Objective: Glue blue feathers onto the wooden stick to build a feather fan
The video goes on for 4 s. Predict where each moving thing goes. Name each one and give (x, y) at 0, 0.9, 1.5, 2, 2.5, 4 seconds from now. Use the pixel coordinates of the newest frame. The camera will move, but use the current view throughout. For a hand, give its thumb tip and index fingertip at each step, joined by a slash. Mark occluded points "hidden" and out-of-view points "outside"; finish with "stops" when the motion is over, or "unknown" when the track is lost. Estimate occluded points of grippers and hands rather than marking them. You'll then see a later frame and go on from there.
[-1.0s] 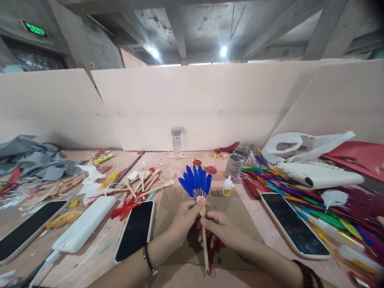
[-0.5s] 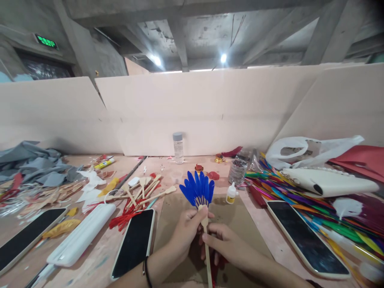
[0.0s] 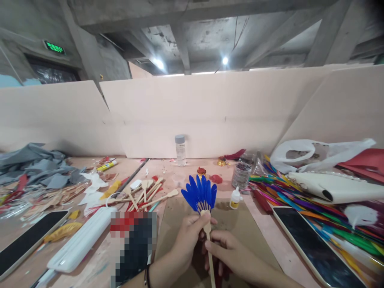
blue feather fan on wooden stick: (205, 217) (206, 218) (206, 217) (206, 216) (206, 216) (208, 209)
left hand: (211, 210)/(215, 224) (206, 208)/(213, 224) (206, 206)/(206, 229) (203, 205)/(211, 229) (211, 211)/(206, 229) (216, 215)/(210, 222)
right hand: (200, 241)/(203, 254) (202, 242)/(205, 256) (202, 242)/(206, 261) (202, 241)/(206, 260) (202, 240)/(205, 257) (282, 171)/(279, 174)

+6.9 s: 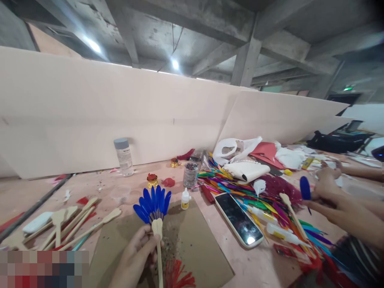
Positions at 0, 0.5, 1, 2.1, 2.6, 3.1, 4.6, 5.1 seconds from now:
blue feather fan on wooden stick: (157, 226) (152, 235) (154, 243) (154, 244) (158, 244) (159, 246) (159, 243) (159, 242)
single blue feather: hidden (240, 180) (184, 207) (186, 224) (186, 225) (183, 223) (177, 219) (177, 218)
left hand: (165, 234)/(160, 235) (158, 228)/(156, 231) (157, 232)/(161, 239) (159, 231)/(161, 246) (164, 233)/(165, 246) (165, 234)/(169, 246) (168, 236)/(167, 242) (169, 238)/(166, 246)

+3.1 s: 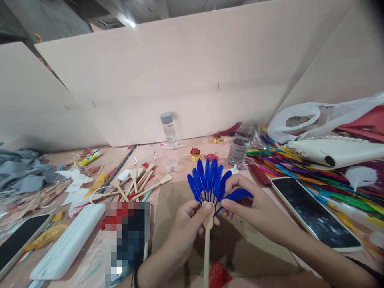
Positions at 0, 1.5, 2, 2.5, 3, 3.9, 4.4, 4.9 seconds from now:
single blue feather: (236, 196) (227, 190) stops
left hand: (214, 201)/(217, 212) (218, 204)/(216, 208) (220, 206)/(215, 211) (219, 206)/(214, 212) stops
right hand: (219, 200)/(230, 196) (213, 207)/(213, 205) (214, 212)/(216, 207) (213, 210)/(216, 206) (214, 209)/(216, 206) (213, 208)/(214, 206) stops

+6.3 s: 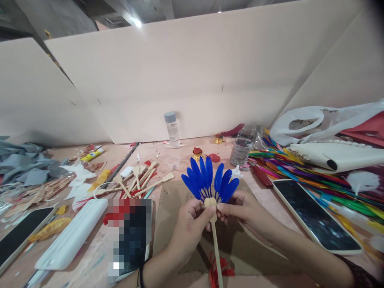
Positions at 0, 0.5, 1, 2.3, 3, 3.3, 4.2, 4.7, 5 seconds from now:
single blue feather: (229, 191) (227, 192) (239, 180) (188, 190) (183, 188) (185, 192) (196, 200) stops
small glue bottle with yellow label: (236, 174) (236, 174) (236, 174) (236, 174) (230, 171) (237, 174) (234, 190) (231, 191) (230, 192)
left hand: (220, 205)/(217, 210) (220, 204)/(216, 208) (215, 200)/(212, 206) (204, 191)/(202, 195) (199, 186)/(197, 190) (202, 189)/(199, 193) (214, 198)/(210, 201) (215, 199)/(212, 203) (216, 200)/(212, 204)
right hand: (216, 207)/(216, 206) (214, 205)/(215, 206) (221, 190)/(227, 192) (238, 176)/(245, 183) (232, 172)/(229, 171) (245, 168)/(242, 169) (235, 180)/(244, 191) stops

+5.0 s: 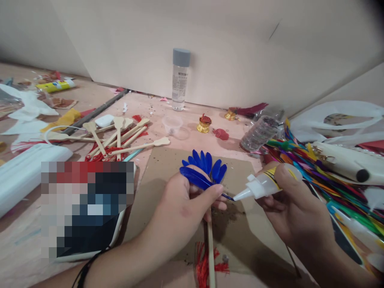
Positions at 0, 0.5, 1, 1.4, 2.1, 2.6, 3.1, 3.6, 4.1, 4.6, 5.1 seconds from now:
single blue feather: (199, 179) (200, 181) (202, 181) (202, 182) (202, 182) (202, 182) (202, 181) (202, 180) (199, 179) (195, 176) (188, 167)
small glue bottle with yellow label: (269, 182) (266, 183) (265, 185) (264, 185) (263, 184) (263, 184) (263, 184) (264, 184) (263, 183) (271, 182) (266, 158)
left hand: (227, 186)/(220, 190) (227, 186)/(222, 189) (225, 188)/(222, 192) (225, 188)/(223, 194) (224, 188)/(223, 193) (224, 189)/(223, 195) (224, 187)/(224, 194) (224, 186)/(224, 193) (222, 185)/(223, 192) (220, 180)/(216, 183) (206, 160)/(203, 173)
right hand: (276, 165)/(268, 182) (271, 166)/(268, 181) (266, 167)/(266, 184) (263, 168)/(267, 186) (262, 168)/(273, 188) (262, 167)/(270, 184) (262, 167)/(272, 186) (263, 166)/(272, 186) (261, 165)/(271, 183) (270, 172)/(266, 182) (247, 163)/(251, 154)

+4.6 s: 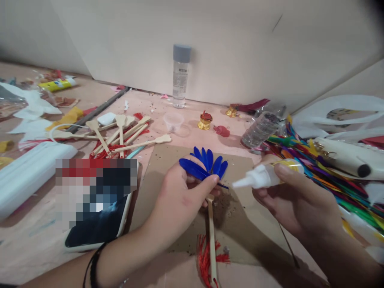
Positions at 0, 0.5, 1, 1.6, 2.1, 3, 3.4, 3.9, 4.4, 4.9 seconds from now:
blue feather fan on wooden stick: (209, 196) (209, 196) (209, 196) (209, 196) (205, 185) (237, 175) (236, 189) (236, 196) stops
single blue feather: (197, 171) (190, 163) (194, 172) (214, 179) (272, 160) (357, 183) outside hidden (344, 278) outside
small glue bottle with yellow label: (270, 175) (266, 153) (265, 157) stops
left hand: (221, 175)/(217, 178) (207, 156)/(204, 168) (198, 153)/(199, 157) (228, 182)/(216, 182) (202, 195)/(199, 194) (251, 189)/(233, 178) (259, 209)/(238, 199) (258, 214)/(247, 200) (262, 217)/(252, 202) (262, 219)/(248, 205)
right hand: (270, 166)/(266, 177) (247, 158)/(252, 150) (247, 166)/(259, 144) (228, 189)/(223, 197) (262, 165)/(261, 175) (315, 189)/(316, 191) (311, 224)/outside unknown

